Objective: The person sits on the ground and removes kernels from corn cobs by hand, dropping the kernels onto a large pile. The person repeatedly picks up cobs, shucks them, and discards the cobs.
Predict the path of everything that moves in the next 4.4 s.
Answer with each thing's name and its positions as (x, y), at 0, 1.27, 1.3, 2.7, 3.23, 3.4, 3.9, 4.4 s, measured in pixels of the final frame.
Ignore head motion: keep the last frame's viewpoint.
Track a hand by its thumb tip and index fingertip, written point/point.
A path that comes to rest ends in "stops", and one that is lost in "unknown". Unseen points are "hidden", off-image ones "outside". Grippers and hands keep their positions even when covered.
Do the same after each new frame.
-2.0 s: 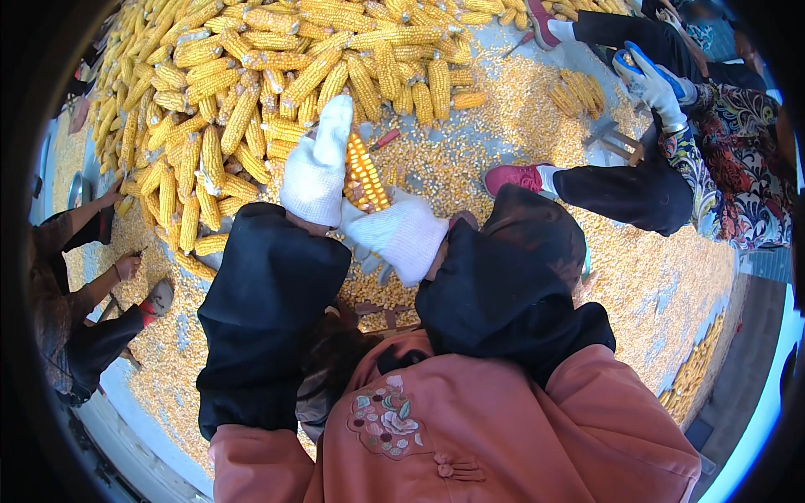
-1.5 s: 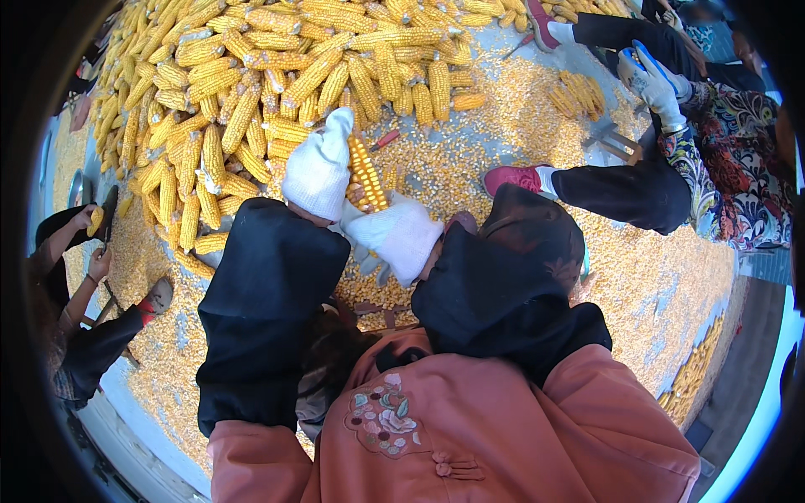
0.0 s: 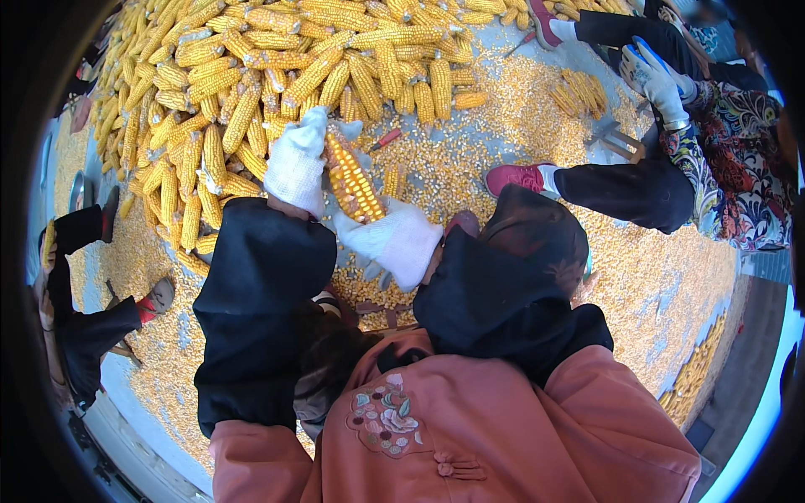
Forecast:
partly shelled yellow corn cob: (351, 179) (352, 169) (353, 171) (360, 176) (362, 161) (365, 158) (367, 165) (351, 159)
left hand: (315, 110)/(348, 127) (324, 114)/(350, 121) (327, 113)/(354, 124) (379, 165)/(391, 149) (383, 176)/(375, 151) (376, 158)/(371, 151) (386, 177)/(391, 158) (352, 150)/(368, 134)
right hand: (334, 223)/(346, 226) (332, 224)/(338, 218) (331, 228)/(338, 217) (344, 227)/(344, 223) (349, 217)/(345, 204) (356, 210)/(353, 203) (354, 201)/(348, 192) (348, 211)/(349, 219)

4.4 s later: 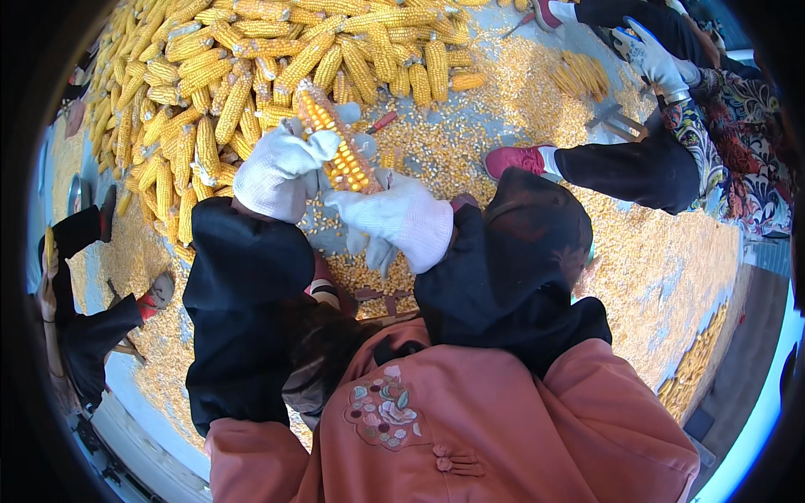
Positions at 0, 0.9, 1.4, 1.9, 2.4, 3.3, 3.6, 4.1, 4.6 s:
partly shelled yellow corn cob: (335, 142) (349, 139) (351, 135) (339, 143) (325, 219) (327, 208) (341, 200) (331, 215) (365, 222)
left hand: (334, 132)/(353, 116) (363, 158)/(364, 137) (374, 173)/(378, 142) (331, 157)/(343, 139) (296, 186)/(340, 171) (302, 193)/(329, 172) (342, 207)/(324, 169) (362, 209)/(373, 197) (420, 231)/(394, 212)
right hand: (333, 196)/(336, 204) (328, 204)/(337, 212) (337, 205)/(334, 195) (320, 215)/(331, 224) (338, 225)/(336, 231) (340, 191)/(345, 216) (339, 208)/(351, 224) (367, 157)/(365, 191) (362, 159)/(368, 157)

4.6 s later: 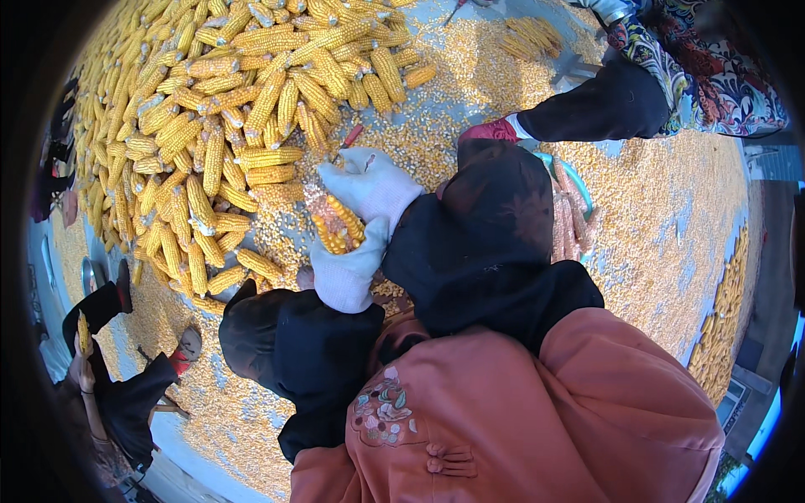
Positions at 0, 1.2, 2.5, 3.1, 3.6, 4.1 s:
partly shelled yellow corn cob: (338, 229) (317, 285) (338, 279) (338, 279) (341, 277) (344, 274)
left hand: (389, 223)/(364, 213) (266, 262)/(323, 230) (309, 247)/(354, 244) (311, 249)/(360, 241) (308, 246)/(355, 234) (316, 242)/(360, 239)
right hand: (325, 175)/(333, 172) (350, 249)/(353, 261) (348, 268)/(343, 272) (356, 259)/(342, 257) (348, 251)/(346, 258) (347, 236)/(338, 247)

